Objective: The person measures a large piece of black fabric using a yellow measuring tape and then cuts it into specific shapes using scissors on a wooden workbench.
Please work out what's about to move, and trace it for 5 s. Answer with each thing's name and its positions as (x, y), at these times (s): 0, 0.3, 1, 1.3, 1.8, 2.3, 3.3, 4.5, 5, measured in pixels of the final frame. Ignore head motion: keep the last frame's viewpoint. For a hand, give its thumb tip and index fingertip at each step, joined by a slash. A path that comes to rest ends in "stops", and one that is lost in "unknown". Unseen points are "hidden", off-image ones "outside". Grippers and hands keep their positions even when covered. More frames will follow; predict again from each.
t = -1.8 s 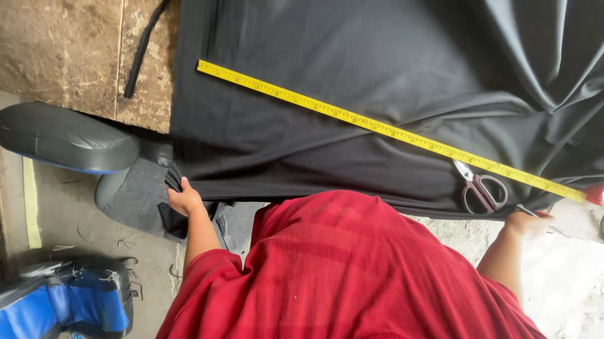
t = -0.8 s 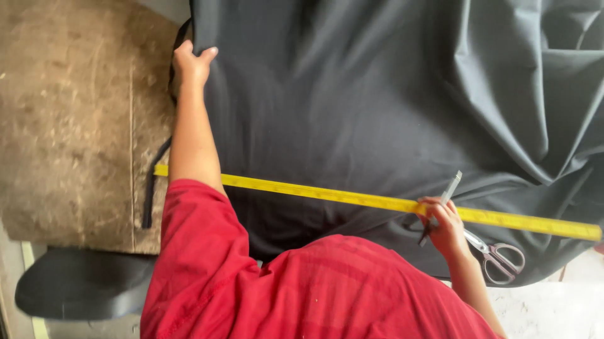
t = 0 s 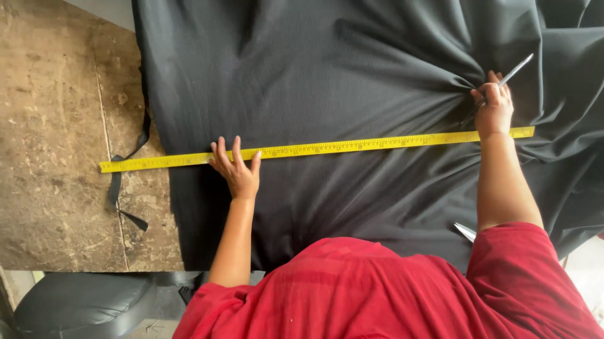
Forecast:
yellow measuring ruler: (317, 149) (324, 138) (247, 85) (224, 84) (236, 75) (239, 71) (243, 79) (237, 69) (226, 65)
marking pen: (505, 79) (499, 106) (412, 61) (410, 68) (463, 66) (509, 59) (477, 86) (425, 50) (247, 55)
left hand: (258, 151)/(237, 137) (258, 142)/(249, 132) (214, 95)/(196, 83) (232, 91)/(199, 81) (244, 81)/(201, 76) (238, 76)/(197, 71) (239, 85)/(204, 80) (246, 75)/(196, 70) (248, 73)/(200, 67)
right hand: (475, 86)/(481, 90) (459, 114)/(475, 111) (392, 83)/(397, 80) (391, 77)/(395, 81) (440, 65)/(446, 70) (470, 59)/(485, 57) (447, 89)/(461, 89) (416, 38)/(412, 28) (235, 56)/(243, 63)

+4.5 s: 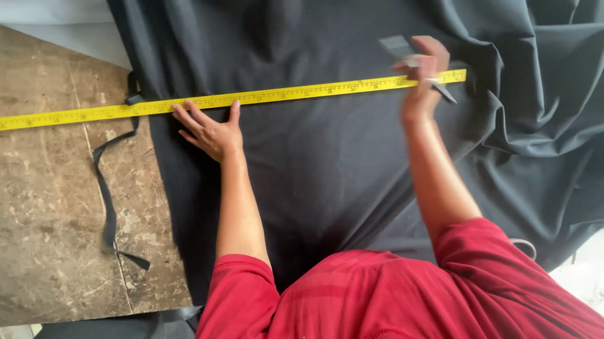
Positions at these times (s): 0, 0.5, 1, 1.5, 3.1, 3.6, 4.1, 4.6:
yellow measuring ruler: (228, 100) (211, 97) (260, 93) (228, 97) hidden outside stops
scissors: (524, 248) (524, 248) (524, 248) (524, 248) (524, 248) outside outside outside
marking pen: (423, 72) (238, 84) (212, 85) (481, 75) hidden (576, 177) stops
large black fabric sheet: (373, 137) (373, 137) (373, 137) (373, 137) (373, 137) (373, 137) (365, 138) (377, 149)
left hand: (238, 102)/(184, 102) (239, 100)/(189, 99) (238, 108)/(190, 100) (241, 102)/(189, 101) (450, 292)/(449, 292) (364, 270)/(370, 260) (359, 268)/(363, 255) (412, 301)/(408, 293)
right hand: (414, 62)/(408, 50) (226, 87)/(235, 94) (198, 87)/(196, 87) (449, 71)/(444, 69) unknown

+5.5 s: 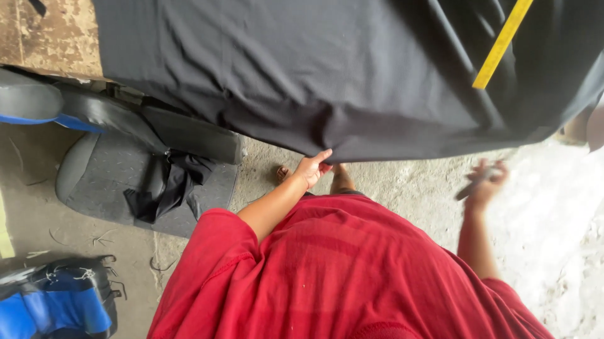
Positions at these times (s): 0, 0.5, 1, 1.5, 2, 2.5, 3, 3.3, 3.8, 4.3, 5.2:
scissors: (481, 177) (351, 195) (342, 187) (341, 178) (340, 156) (339, 136) (338, 110) (336, 93) (336, 53) (341, 20) outside
large black fabric sheet: (349, 75) (338, 88) (334, 92) (334, 87) (333, 78) (338, 68) (340, 53) (337, 45) (362, 42) (368, 31) (387, 12)
left hand: (332, 152)/(329, 152) (337, 162)/(331, 160) (336, 166)/(331, 164) (337, 167)/(330, 165) (332, 170)/(323, 167) (320, 173)/(313, 170) (309, 177)/(304, 173) (296, 175)/(293, 166) (278, 174)/(274, 166) (270, 171)/(266, 166) (255, 171)/(253, 168)
right hand: (486, 157)/(494, 165) (339, 198)/(339, 198) (331, 189)/(331, 188) (330, 180)/(329, 192) (329, 153)/(331, 162) (324, 129)/(326, 139) (324, 99)/(325, 110) (324, 78)/(323, 94) (322, 35)/(322, 55) outside/(326, 20) outside

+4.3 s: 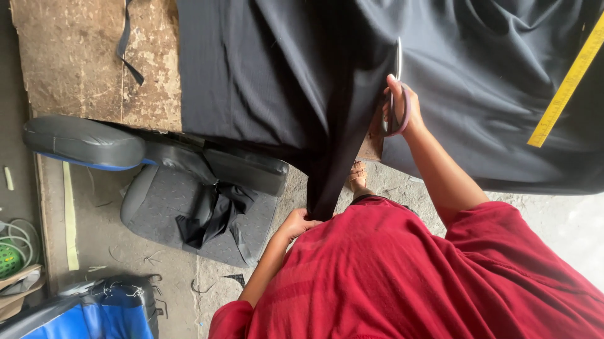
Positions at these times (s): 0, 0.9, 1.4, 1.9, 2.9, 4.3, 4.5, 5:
scissors: (396, 89) (402, 29) (408, 3) outside (403, 62) (420, 42) (463, 20) outside
large black fabric sheet: (415, 85) (436, 61) (446, 48) (406, 61) (360, 65) outside outside outside
left hand: (327, 225)/(322, 219) (313, 224)/(311, 221) (311, 227)/(312, 221) (311, 229)/(310, 225) (258, 134)/(258, 146) (387, 35)/(380, 13) (385, 46)/(376, 25) (392, 29)/(392, 26)
right hand: (389, 76)/(385, 94) (396, 10)/(382, 36) outside/(391, 2) outside (383, 59)/(396, 53) (410, 49)/(415, 51) (445, 23)/(457, 23) (443, 8)/(452, 17)

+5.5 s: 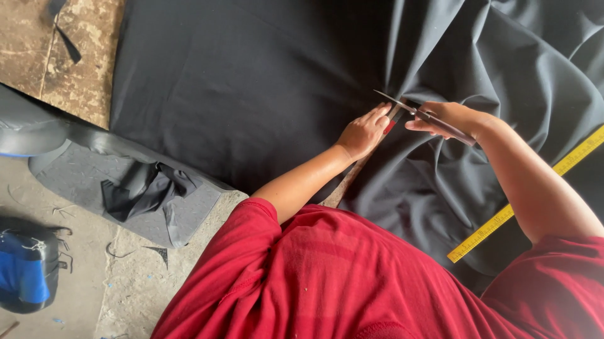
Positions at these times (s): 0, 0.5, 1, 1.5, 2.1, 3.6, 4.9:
scissors: (423, 116) (402, 109) (380, 99) (359, 90) (321, 68) (226, 16) outside
large black fabric sheet: (415, 85) (416, 74) (426, 64) (438, 50) (440, 34) outside (510, 156)
left hand: (384, 121)/(382, 124) (388, 130)/(387, 132) (387, 140)/(384, 141) (379, 149)/(379, 149) (365, 154)/(375, 148) (345, 182)/(346, 182) (354, 179)/(375, 188)
right hand: (406, 126)/(419, 124) (383, 120)/(399, 117) (366, 110)/(379, 107) (342, 98)/(356, 97) (302, 78)/(322, 77) (208, 25)/(239, 34) outside

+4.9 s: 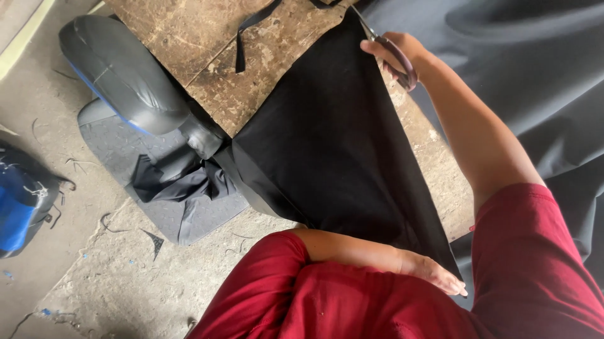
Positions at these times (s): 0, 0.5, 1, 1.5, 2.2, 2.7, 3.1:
scissors: (381, 45) (453, 206) (504, 231) (521, 265) (534, 303) outside (424, 317)
smaller black fabric piece: (340, 151) (313, 161) (436, 146) (474, 187) (476, 228) (453, 254) (444, 261)
left hand: (447, 268)/(468, 285) (398, 176)/(393, 175) outside (369, 212)/(364, 195) (343, 257)/(351, 259) (331, 274)/(335, 274) (344, 283)/(342, 274)
right hand: (363, 41)/(382, 56) (442, 210)/(433, 199) (488, 219)/(504, 212) (513, 255)/(515, 255) (523, 296)/(540, 290) outside (414, 311)/(430, 316)

